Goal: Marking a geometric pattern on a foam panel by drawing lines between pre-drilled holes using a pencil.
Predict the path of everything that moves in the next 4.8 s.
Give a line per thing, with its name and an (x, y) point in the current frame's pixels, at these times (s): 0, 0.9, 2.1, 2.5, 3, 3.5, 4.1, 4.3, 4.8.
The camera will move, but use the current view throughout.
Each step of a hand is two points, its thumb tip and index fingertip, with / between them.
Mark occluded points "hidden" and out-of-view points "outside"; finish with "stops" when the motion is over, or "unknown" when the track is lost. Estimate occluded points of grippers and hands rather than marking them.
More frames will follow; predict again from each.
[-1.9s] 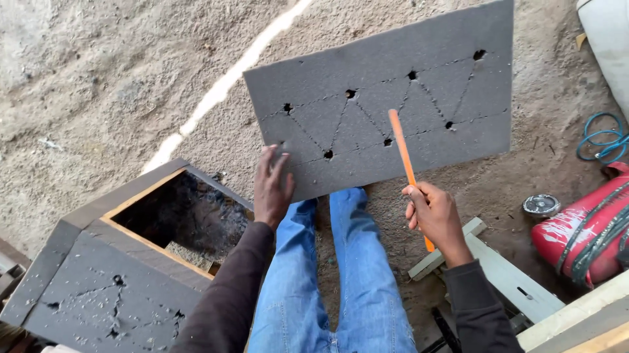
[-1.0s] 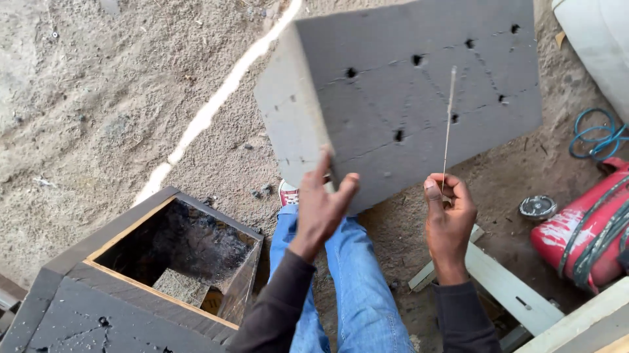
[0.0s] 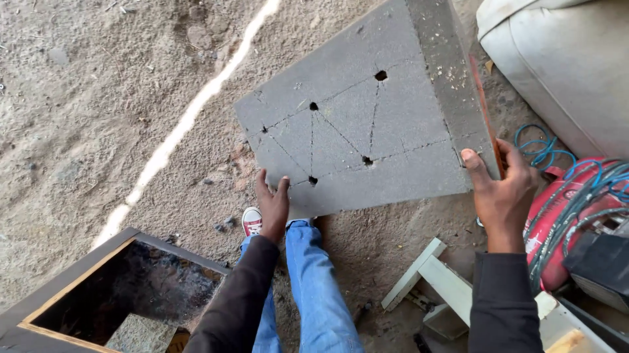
gray foam-covered wooden box: (364, 118) (343, 94) (391, 176) (394, 186) (307, 188) (297, 163) (291, 161) stops
orange hacksaw blade: (487, 120) hidden hidden hidden hidden hidden (343, 181) (334, 167) (333, 167)
left hand: (285, 178)/(265, 170) (259, 144)/(257, 158) (388, 176)/(358, 150) (407, 183)/(365, 158) (319, 122)/(291, 136) (267, 114)/(239, 100) (278, 211)/(233, 143) stops
right hand: (464, 154)/(487, 148) (441, 80)/(470, 92) (463, 292)/(450, 276) (430, 260)/(421, 250) (391, 217)/(385, 212) (379, 203)/(373, 198) (342, 212)/(345, 206) (334, 198)/(342, 188) (336, 196)/(340, 192)

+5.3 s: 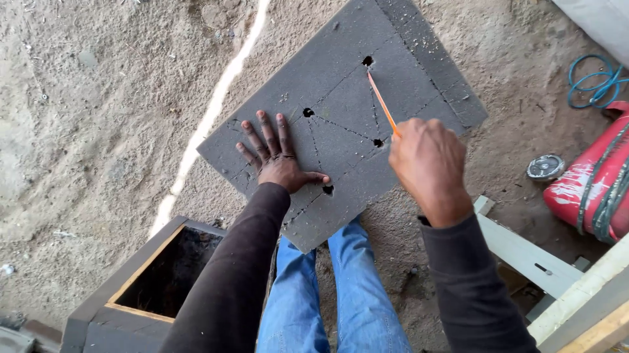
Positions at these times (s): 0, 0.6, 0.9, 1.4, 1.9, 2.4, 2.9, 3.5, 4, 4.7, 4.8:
orange hacksaw blade: (389, 117) (392, 126) (389, 120) (394, 142) (400, 161) (398, 171) (394, 172) (399, 183) (360, 155) (367, 145) (369, 142)
right hand: (394, 141)/(399, 146) (402, 141)/(402, 149) (399, 134)/(396, 146) (403, 164)/(401, 174) (410, 183)/(407, 200) (406, 194)/(405, 208) (403, 190)/(400, 199) (412, 207)/(405, 209) (382, 175)/(392, 179) (387, 156)/(391, 160) (387, 152)/(389, 159)

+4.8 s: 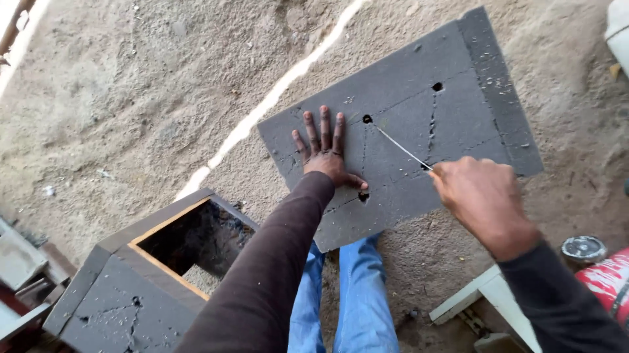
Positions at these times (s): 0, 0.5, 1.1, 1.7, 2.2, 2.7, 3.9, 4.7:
orange hacksaw blade: (418, 160) (416, 154) (427, 166) (440, 169) (451, 186) (465, 196) (380, 183) (372, 171)
left hand: (369, 189)/(338, 116) (369, 191)/(338, 116) (369, 190)/(338, 115) (368, 190)/(337, 116) (369, 189)/(339, 117) (369, 189)/(338, 117) (365, 191)/(338, 116) (346, 196)/(335, 133)
right hand: (434, 173)/(433, 181) (434, 168)/(434, 176) (459, 183)/(467, 197) (461, 180)/(469, 201) (471, 201)/(475, 212) (484, 208)/(495, 225) (380, 208)/(380, 217) (373, 192)/(373, 207)

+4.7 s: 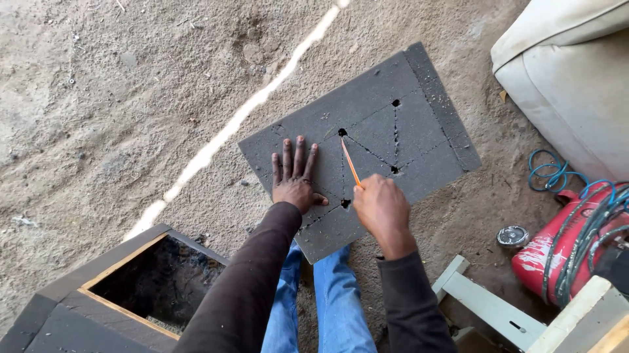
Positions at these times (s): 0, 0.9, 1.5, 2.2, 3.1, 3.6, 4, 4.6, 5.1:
orange hacksaw blade: (355, 175) (357, 184) (352, 186) (355, 214) (355, 227) (354, 235) (351, 236) (335, 205) (327, 197)
left hand: (330, 203)/(315, 145) (333, 215)/(310, 156) (334, 211)/(309, 153) (333, 216)/(310, 157) (333, 218)/(308, 158) (334, 218)/(308, 158) (333, 217)/(308, 157) (334, 215)/(294, 179) (332, 211)/(295, 179)
right hand: (359, 192)/(359, 207) (363, 196)/(364, 218) (354, 201)/(355, 218) (361, 231)/(363, 249) (359, 247)/(358, 256) (358, 256)/(355, 264) (354, 255)/(351, 262) (356, 232)/(356, 222) (345, 216)/(351, 223)

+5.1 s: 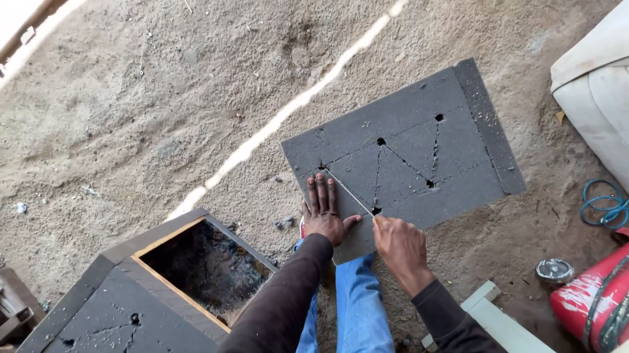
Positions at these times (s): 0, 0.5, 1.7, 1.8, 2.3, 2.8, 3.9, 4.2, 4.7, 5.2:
orange hacksaw blade: (359, 202) (354, 190) (377, 208) (372, 206) (371, 210) (384, 212) (406, 238) (407, 236) (429, 202) (411, 187)
right hand: (375, 222)/(380, 230) (367, 204)/(369, 213) (391, 222)/(396, 237) (388, 219)/(388, 232) (390, 224)/(391, 237) (403, 222)/(406, 237) (422, 251)/(420, 249) (421, 250)/(419, 257) (434, 231)/(427, 245) (406, 201)/(405, 228)

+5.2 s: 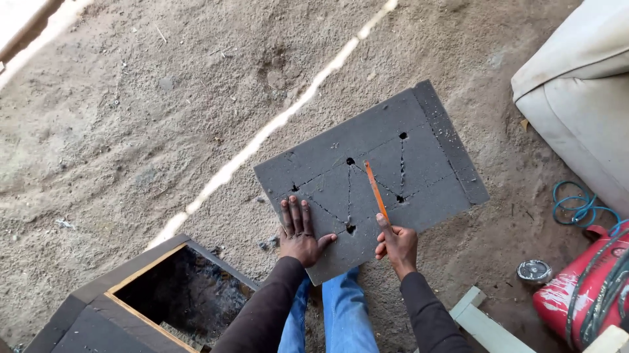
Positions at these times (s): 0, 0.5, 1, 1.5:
left hand: (337, 236)/(304, 202) (331, 240)/(305, 207) (324, 213)/(306, 197) (331, 218)/(318, 201)

